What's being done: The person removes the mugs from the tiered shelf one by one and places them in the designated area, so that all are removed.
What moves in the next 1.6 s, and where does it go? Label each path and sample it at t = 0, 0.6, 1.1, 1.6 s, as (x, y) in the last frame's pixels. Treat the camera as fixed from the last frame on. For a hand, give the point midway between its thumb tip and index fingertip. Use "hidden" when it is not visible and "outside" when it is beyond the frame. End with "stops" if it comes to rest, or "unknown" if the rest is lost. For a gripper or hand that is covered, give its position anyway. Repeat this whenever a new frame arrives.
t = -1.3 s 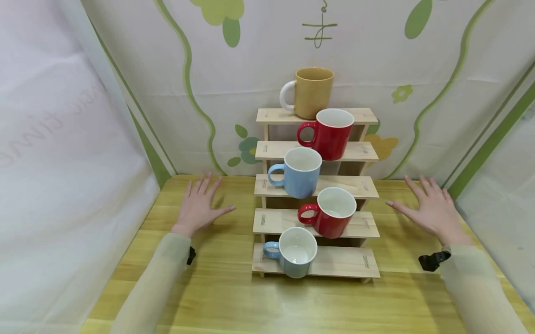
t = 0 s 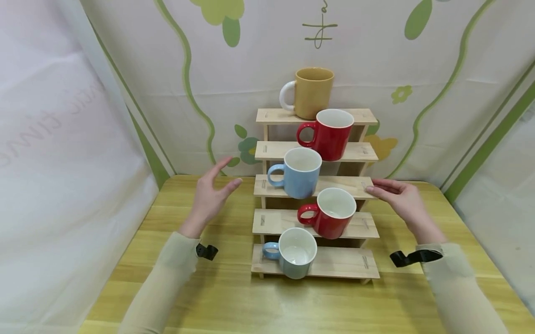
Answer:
left hand: (235, 167) (249, 144) (261, 115) (276, 86)

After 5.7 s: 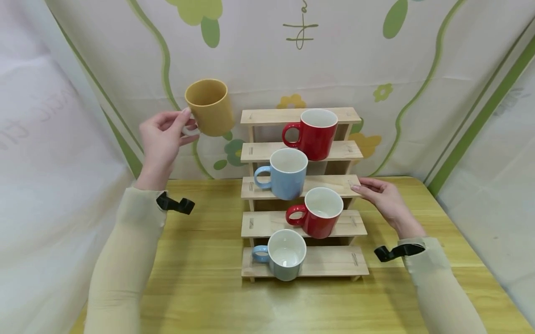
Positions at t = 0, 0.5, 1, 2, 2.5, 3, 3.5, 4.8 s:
yellow mug with white handle: (210, 107) (199, 132) (203, 162) (211, 185) (211, 187) (211, 187) (216, 190) (216, 190)
left hand: (188, 110) (181, 139) (190, 170) (203, 193) (204, 194) (205, 196) (192, 188) (234, 137)

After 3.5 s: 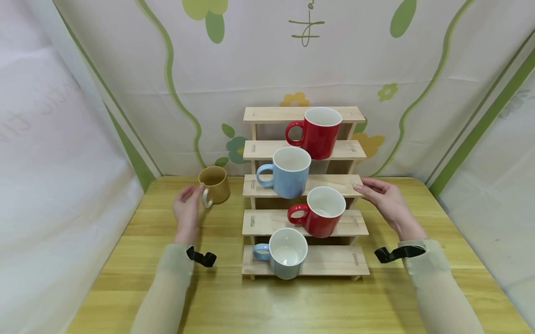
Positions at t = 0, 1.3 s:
left hand: (194, 184) (237, 135)

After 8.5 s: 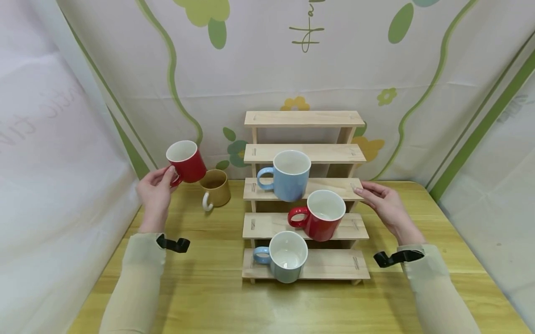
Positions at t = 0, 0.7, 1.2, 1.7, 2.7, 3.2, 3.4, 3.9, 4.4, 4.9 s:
red mug with white inside: (186, 161) (180, 175) (184, 184) (188, 188) (193, 189) stops
left hand: (170, 166) (166, 180) (171, 189) (175, 193) (182, 194) (184, 196) (184, 196) (185, 197) (174, 184) (187, 164)

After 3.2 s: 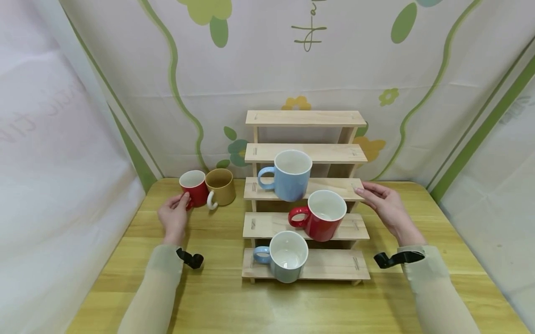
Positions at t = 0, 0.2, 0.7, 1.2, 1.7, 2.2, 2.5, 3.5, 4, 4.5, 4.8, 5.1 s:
left hand: (184, 195) (185, 195) (186, 195) (175, 183) (188, 163) (218, 160) (233, 163) (271, 172) stops

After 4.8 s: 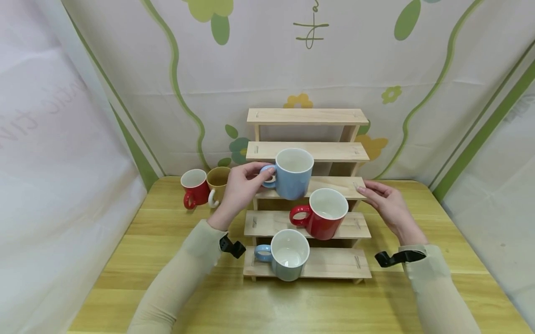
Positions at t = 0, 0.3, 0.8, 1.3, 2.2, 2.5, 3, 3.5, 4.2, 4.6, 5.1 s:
light blue mug with white inside: (293, 173) (294, 173) (294, 174) (294, 174) (279, 169) (270, 168) (250, 170) (234, 173) (216, 182) (204, 188) (190, 189)
left hand: (273, 169) (273, 169) (273, 169) (272, 172) (257, 172) (247, 172) (228, 177) (210, 181) (194, 193) (183, 200) (169, 201)

